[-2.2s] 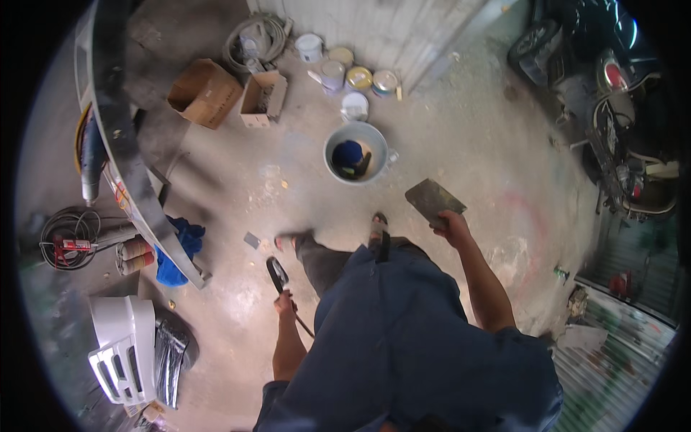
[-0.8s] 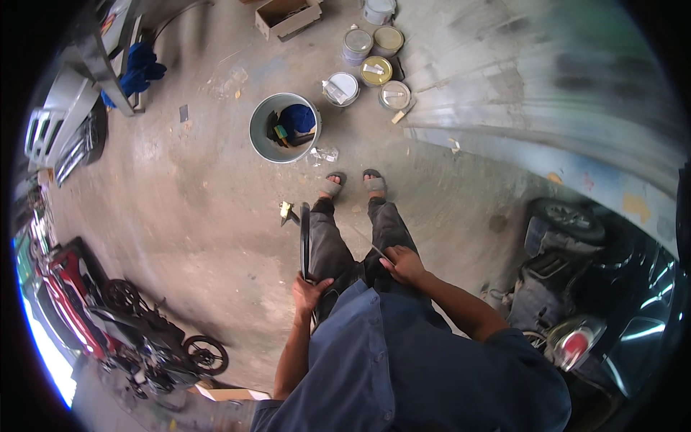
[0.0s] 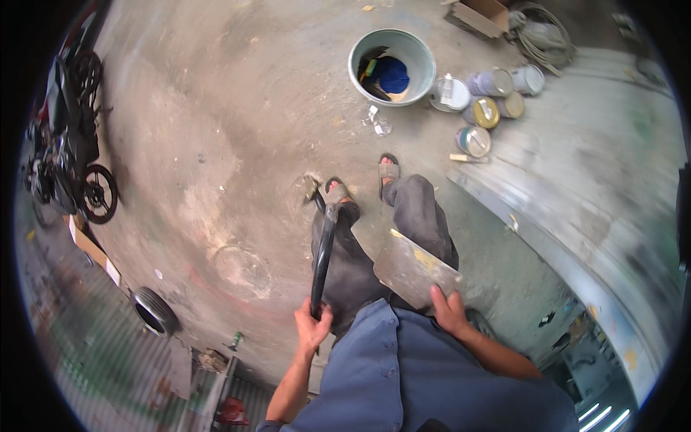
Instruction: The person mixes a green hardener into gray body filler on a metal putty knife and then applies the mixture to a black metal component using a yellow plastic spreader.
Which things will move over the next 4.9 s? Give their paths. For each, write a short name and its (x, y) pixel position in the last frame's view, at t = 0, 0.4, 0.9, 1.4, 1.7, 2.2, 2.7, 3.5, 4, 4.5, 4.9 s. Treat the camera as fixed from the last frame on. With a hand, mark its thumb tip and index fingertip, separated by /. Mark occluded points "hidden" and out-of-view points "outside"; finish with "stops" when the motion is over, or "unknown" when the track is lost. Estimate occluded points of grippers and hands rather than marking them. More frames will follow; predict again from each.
curved black metal arm: (323, 254) (321, 138) stops
metal scraper with yellow-stained edge: (416, 270) (374, 136) (370, 145) (366, 144) (380, 146) (362, 143) stops
teal can of green filler: (472, 140) (472, 140) (472, 140) (472, 140) (472, 140) (477, 143) (432, 132) (403, 128) (397, 132) (404, 133) (404, 133)
round metal can lid: (476, 141) (476, 141) (476, 141) (476, 141) (476, 141) (483, 145) (434, 132) (402, 127) (405, 132) (428, 135) (433, 162)
left hand: (328, 305)/(320, 308) (300, 182)/(292, 183) (294, 174)/(290, 168) (358, 152)/(357, 136) (370, 154)/(371, 151) (352, 145)/(350, 142) (350, 141)/(346, 136) (398, 147)/(390, 132) (394, 150)/(390, 131) (374, 140)/(372, 132) (356, 126)/(361, 122)
right hand: (431, 287)/(427, 282) (398, 142)/(400, 138) (383, 139)/(388, 141) (374, 136)/(375, 141) (443, 133)/(454, 128) (472, 148)/(497, 131) (427, 146)/(446, 121) (393, 140)/(410, 116) (399, 140)/(417, 116) (421, 144)/(444, 122) (424, 167)/(449, 151)

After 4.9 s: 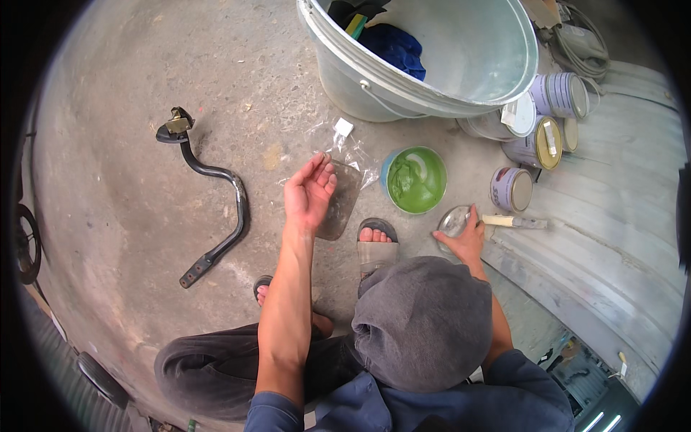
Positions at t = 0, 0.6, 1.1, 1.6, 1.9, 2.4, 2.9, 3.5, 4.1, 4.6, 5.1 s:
metal scraper with yellow-stained edge: (338, 200) (331, 199) (331, 199) (316, 201) (277, 186) (253, 220) (253, 212) (184, 198) (173, 268) (199, 188) (304, 214)
yellow plastic spreader: (333, 56) (333, 56) (333, 56) (333, 56) (333, 56) (337, 48) (342, 40) (420, 20) (328, 159) (339, 149) (360, 165)
left hand: (311, 164)/(322, 153) (317, 165)/(314, 138) (311, 187)/(297, 175) (301, 200)/(290, 196) (268, 185)/(253, 173) (239, 226)/(228, 218) (234, 222)/(223, 214) (165, 220)/(168, 202) (164, 286)/(163, 265) (176, 208)/(179, 191) (296, 208)/(289, 200)
right hand: (438, 235)/(478, 205) (348, 225)/(348, 195) (340, 206)/(364, 180) (381, 216)/(372, 183) outside (337, 79)/(334, 77) (360, 45)/(347, 40) (457, 31)/outside (350, 163)/(351, 163) (354, 161)/(361, 156) (359, 170)/(371, 151)

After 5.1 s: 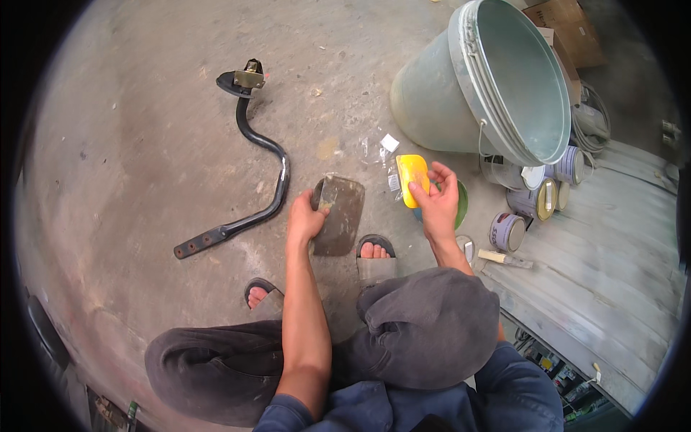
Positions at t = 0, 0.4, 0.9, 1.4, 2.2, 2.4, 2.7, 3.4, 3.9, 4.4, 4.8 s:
metal scraper with yellow-stained edge: (336, 212) (330, 186) (349, 156) (396, 212) (387, 228) (386, 230) (389, 231) (373, 199) (397, 239) (393, 230) (399, 242)
yellow plastic spreader: (413, 179) (391, 197) (413, 163) (455, 144) (454, 162) (452, 168) (455, 171) (430, 196) (466, 169) (463, 176) (466, 170)
left hand: (324, 205)/(318, 196) (314, 183)/(312, 185) (324, 164)/(314, 147) (373, 194)/(376, 172) (375, 201)/(379, 188) (374, 202)/(377, 189) (378, 202)/(382, 191) (355, 179)/(361, 172) (385, 211)/(386, 195) (379, 200)/(382, 191) (385, 208)/(387, 195)
right hand: (413, 183)/(424, 170) (390, 198)/(392, 186) (411, 172)/(410, 151) (460, 154)/(452, 130) (458, 170)/(457, 152) (456, 175)/(456, 157) (459, 177)/(457, 158) (444, 192)/(438, 169) (471, 175)/(469, 154) (465, 181)/(464, 159) (468, 177)/(468, 152)

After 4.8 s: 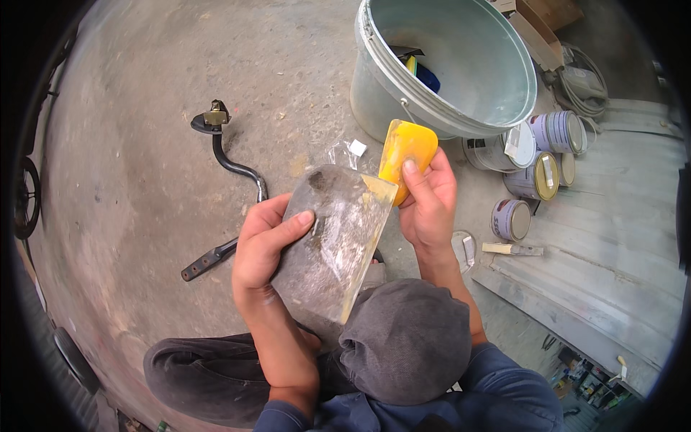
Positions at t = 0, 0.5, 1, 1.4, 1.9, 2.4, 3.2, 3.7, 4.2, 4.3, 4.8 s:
metal scraper with yellow-stained edge: (335, 242) (335, 233) (337, 239) (338, 230) (343, 239) (343, 230) (332, 226) (338, 235) (327, 217) (337, 237) (336, 214)
yellow plastic spreader: (408, 158) (407, 167) (410, 165) (411, 172) (416, 164) (416, 171) (405, 178) (404, 180) (393, 195) (406, 184) (399, 199)
left hand: (309, 210)/(321, 198) (312, 205)/(323, 197) (313, 209)/(324, 200) (313, 202)/(323, 194) (320, 211)/(331, 202) (320, 201)/(332, 194) (311, 201)/(322, 193) (317, 207)/(327, 201) (303, 194)/(315, 190) (312, 205)/(324, 200) (316, 197)/(329, 195)
right hand: (408, 165)/(407, 138) (406, 170)/(406, 145) (412, 167)/(411, 140) (409, 173)/(408, 152) (416, 169)/(415, 142) (415, 174)/(415, 145) (406, 179)/(408, 159) (401, 175)/(399, 152) (392, 187)/(388, 167) (403, 176)/(401, 157) (401, 185)/(399, 164)

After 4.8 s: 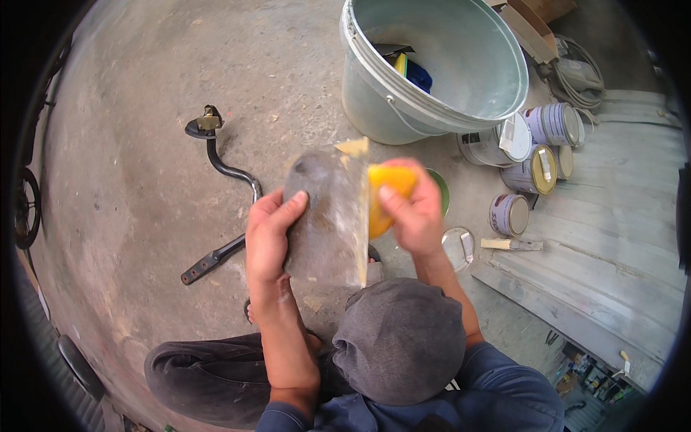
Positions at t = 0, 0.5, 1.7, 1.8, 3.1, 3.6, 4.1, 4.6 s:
metal scraper with yellow-stained edge: (327, 214) (337, 244) (321, 220) (321, 224) (316, 174) (348, 143) (303, 175) (263, 159)
yellow plastic spreader: (390, 197) (404, 162) (386, 191) (389, 188) hidden (292, 169) (277, 186) (264, 200)
left hand: (306, 198)/(320, 195) (316, 215)/(328, 205) (300, 201)/(310, 193) (302, 202)/(312, 195) (276, 177)/(303, 168) (292, 175)/(305, 161) (242, 188)/(274, 178) (225, 185)/(241, 180)
right hand: (392, 183)/(389, 162) (411, 159)/(410, 136) (387, 177)/(385, 159) (391, 174)/(388, 157) (349, 217)/(338, 181) (347, 192)/(339, 180) (329, 199)/(316, 198) (444, 115)/(438, 113)

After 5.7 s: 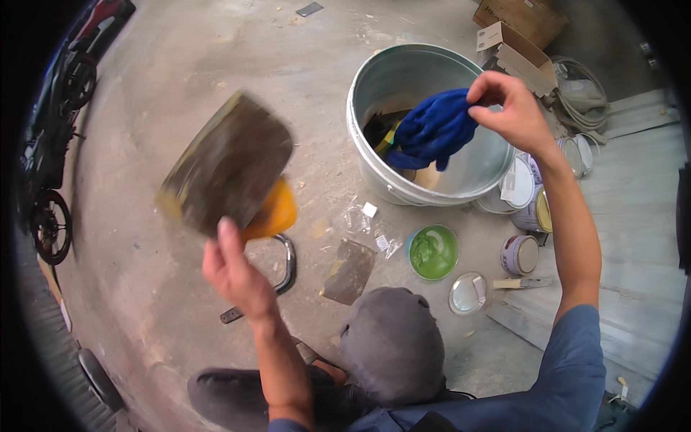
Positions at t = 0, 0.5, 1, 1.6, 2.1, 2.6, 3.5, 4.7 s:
metal scraper with yellow-stained edge: (227, 165) (384, 78) (319, 169) (329, 196) (391, 185) (401, 219) (299, 288) (301, 283)
yellow plastic spreader: (272, 212) (342, 137) (332, 244) (350, 257) (346, 249) (281, 241) (311, 221) (295, 209)
blue cloth: (434, 129) (366, 120) (414, 138) hidden hidden hidden hidden hidden
left hand: (222, 222)/(239, 229) (369, 150)/(363, 155) (267, 229)/(285, 203) (291, 247)/(306, 223) (322, 245)/(333, 234) (277, 242)/(261, 229) (292, 264)/(299, 245) (294, 257)/(280, 240)
right hand: (471, 110)/(467, 101) (390, 134)/(391, 128) (436, 115)/(435, 110) (404, 218)/(401, 192) (392, 214)/(391, 186) (413, 230)/(414, 204) (326, 288)/(299, 276) (328, 280)/(304, 266)

